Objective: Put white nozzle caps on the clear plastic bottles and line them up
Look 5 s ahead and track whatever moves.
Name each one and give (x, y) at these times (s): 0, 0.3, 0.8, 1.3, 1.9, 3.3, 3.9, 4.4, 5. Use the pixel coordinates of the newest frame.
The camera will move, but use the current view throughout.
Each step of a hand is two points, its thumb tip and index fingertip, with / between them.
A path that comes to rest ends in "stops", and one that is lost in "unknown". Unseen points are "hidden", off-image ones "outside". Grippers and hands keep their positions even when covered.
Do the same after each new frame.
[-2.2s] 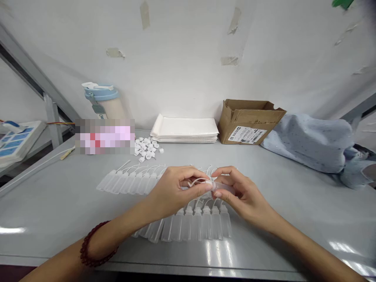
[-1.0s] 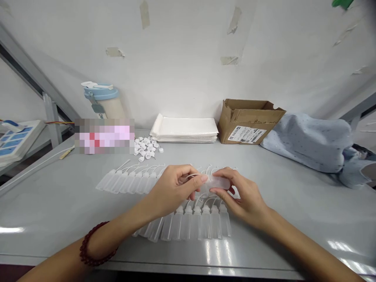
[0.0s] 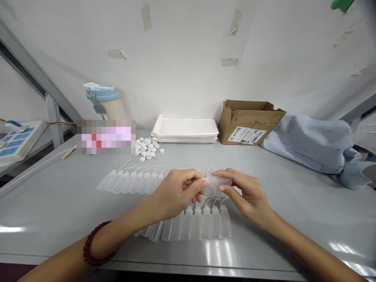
clear plastic bottle: (220, 182) (220, 182) (222, 179) (220, 180) (232, 151) stops
white nozzle cap: (207, 183) (206, 182) (209, 180) (207, 180) (224, 146) stops
clear plastic bottle: hidden hidden hidden hidden (240, 185) (240, 185) (240, 185) (243, 167) (221, 174)
white nozzle cap: hidden hidden hidden hidden hidden (162, 151) (166, 152) (176, 153) (204, 175)
left hand: (207, 181)/(207, 193) (207, 188)/(209, 188) (210, 182)/(210, 192) (206, 185)/(205, 187) (195, 174)/(200, 167) (163, 151)/(164, 149) (169, 153)/(169, 152) (177, 154)/(177, 152) (204, 175)/(208, 167)
right hand: (219, 185)/(212, 178) (220, 181)/(212, 183) (223, 179)/(215, 176) (221, 179)/(213, 179) (237, 152)/(235, 145) unknown

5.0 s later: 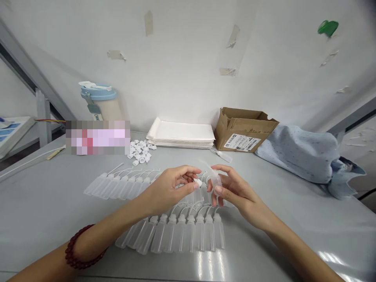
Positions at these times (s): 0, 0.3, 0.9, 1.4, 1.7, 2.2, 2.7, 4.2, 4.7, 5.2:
clear plastic bottle: (216, 182) (210, 191) (213, 197) (216, 201) (217, 200) (212, 197) (217, 189) (217, 191) stops
white nozzle cap: (198, 183) (198, 179) (200, 187) (202, 191) (203, 190) (202, 191) (201, 187) (202, 190) (202, 193) (203, 194)
left hand: (198, 182)/(203, 173) (199, 178)/(205, 176) (204, 187)/(205, 191) (203, 192)/(210, 190) (205, 192)/(207, 191) (206, 193)/(206, 193) (203, 187)/(202, 191) (205, 191)/(196, 212) (201, 196)/(195, 205) (205, 198)/(192, 212)
right hand: (216, 185)/(210, 171) (211, 195)/(200, 181) (211, 198)/(197, 190) (214, 194)/(199, 192) (214, 194)/(202, 193) (214, 194)/(212, 192) (213, 190)/(208, 188) (216, 195)/(209, 184) (216, 192)/(211, 196) (219, 192)/(211, 192)

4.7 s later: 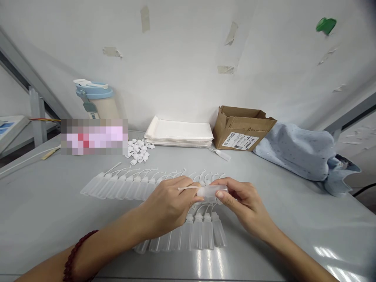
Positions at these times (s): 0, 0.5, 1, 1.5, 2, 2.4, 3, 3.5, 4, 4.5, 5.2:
clear plastic bottle: (215, 191) (216, 191) (216, 192) (232, 163) (230, 159) (232, 159) (231, 162) stops
white nozzle cap: (200, 192) (201, 192) (201, 194) (221, 161) (221, 156) (225, 155) (223, 159) stops
clear plastic bottle: hidden hidden hidden (226, 193) (226, 193) (226, 193) (226, 193) (226, 193) (227, 192) (227, 176) (217, 185)
white nozzle cap: hidden hidden hidden hidden hidden hidden hidden (152, 158) (157, 161) (188, 176) (203, 192)
left hand: (199, 195)/(193, 204) (203, 197)/(191, 211) (201, 197)/(192, 205) (167, 162)/(167, 168) (146, 158)/(149, 157) (145, 159)/(150, 160) (141, 160)/(146, 162) (152, 158)/(153, 160) (160, 161)/(158, 162) (190, 176)/(185, 176) (205, 196)/(204, 193)
right hand: (214, 191)/(209, 195) (217, 191)/(210, 191) (215, 189)/(212, 199) (234, 163)/(228, 162) (230, 161)/(229, 156) (231, 159)/(232, 157) (233, 161)/(233, 159) (235, 199)/(225, 184) (230, 204)/(222, 185) (231, 190)/(223, 166) (212, 186)/(209, 188)

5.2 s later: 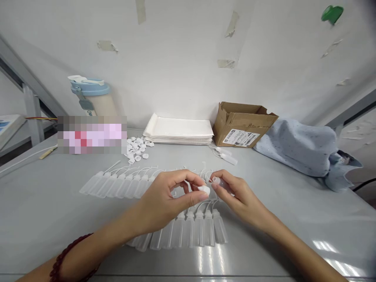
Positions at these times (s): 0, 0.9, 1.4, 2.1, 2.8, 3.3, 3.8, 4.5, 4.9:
clear plastic bottle: (218, 183) (219, 198) (218, 196) (220, 194) (220, 197) (220, 197) (219, 188) (219, 190) (215, 189)
white nozzle cap: (204, 190) (208, 195) (210, 196) (205, 193) (207, 194) (207, 194) (202, 186) (203, 190) (200, 189)
left hand: (206, 194)/(205, 191) (210, 196)/(209, 198) (203, 198)/(213, 197) (208, 195)/(208, 203) (208, 196)/(208, 207) (206, 197)/(204, 212) (202, 188)/(202, 198) stops
right hand: (213, 183)/(210, 186) (211, 203)/(204, 197) (213, 197)/(205, 200) (208, 202)/(207, 188) (209, 204)/(209, 193) (210, 203)/(208, 192) (217, 194)/(216, 185) (216, 195)/(213, 186) (213, 192)/(209, 188)

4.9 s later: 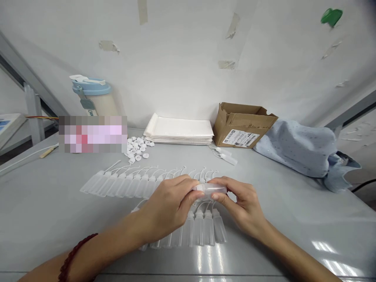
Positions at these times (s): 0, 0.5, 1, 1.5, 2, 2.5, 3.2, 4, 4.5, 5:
clear plastic bottle: (215, 189) (228, 160) (234, 157) stops
white nozzle cap: (200, 188) (219, 159) (227, 153) stops
clear plastic bottle: (219, 227) (219, 227) (219, 227) (219, 227) (219, 227) (219, 227) (220, 229) (221, 196) (225, 191) (222, 206)
white nozzle cap: hidden hidden hidden hidden (152, 151) (154, 149) (154, 148) (179, 168) (198, 192) (207, 194)
left hand: (200, 190)/(202, 196) (167, 150)/(166, 150) (147, 143)/(148, 143) (144, 156)/(147, 154) (153, 152)/(152, 150) (155, 151)/(154, 149) (155, 150)/(154, 149) (182, 171)/(179, 168) (200, 197)/(201, 192) (208, 200)/(213, 194)
right hand: (213, 192)/(209, 188) (224, 161)/(224, 159) (233, 158)/(229, 154) (221, 171)/(220, 174) (224, 186)/(218, 180) (229, 216)/(218, 201) (226, 256)/(214, 211) (224, 212)/(217, 180) (222, 198)/(220, 198) (216, 190)/(219, 214)

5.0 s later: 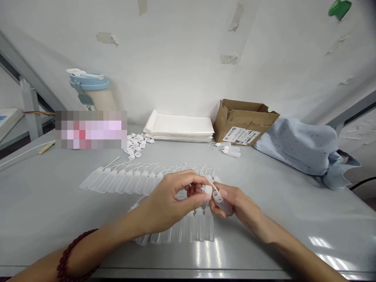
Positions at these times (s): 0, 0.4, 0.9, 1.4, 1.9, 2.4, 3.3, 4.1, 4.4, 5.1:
clear plastic bottle: (223, 202) (219, 203) (219, 205) (221, 204) (220, 205) (220, 205) (223, 211) (219, 193) (222, 200) (223, 191)
white nozzle cap: (207, 190) (207, 197) (206, 198) (208, 197) (207, 198) (207, 198) (208, 204) (204, 191) (209, 198) (208, 188)
left hand: (208, 196)/(213, 191) (207, 200)/(212, 201) (211, 203)/(208, 202) (211, 204)/(212, 203) (207, 201)/(210, 200) (209, 204)/(208, 198) (206, 206)/(213, 205) (204, 192)/(205, 193) (201, 200)/(211, 204) (201, 180)/(206, 201)
right hand: (216, 187)/(219, 210) (213, 193)/(227, 214) (211, 195)/(220, 216) (213, 195)/(220, 216) (212, 193)/(218, 214) (212, 194)/(219, 215) (212, 191)/(213, 217) (213, 197)/(205, 189) (216, 182)/(217, 207) (216, 197)/(212, 185)

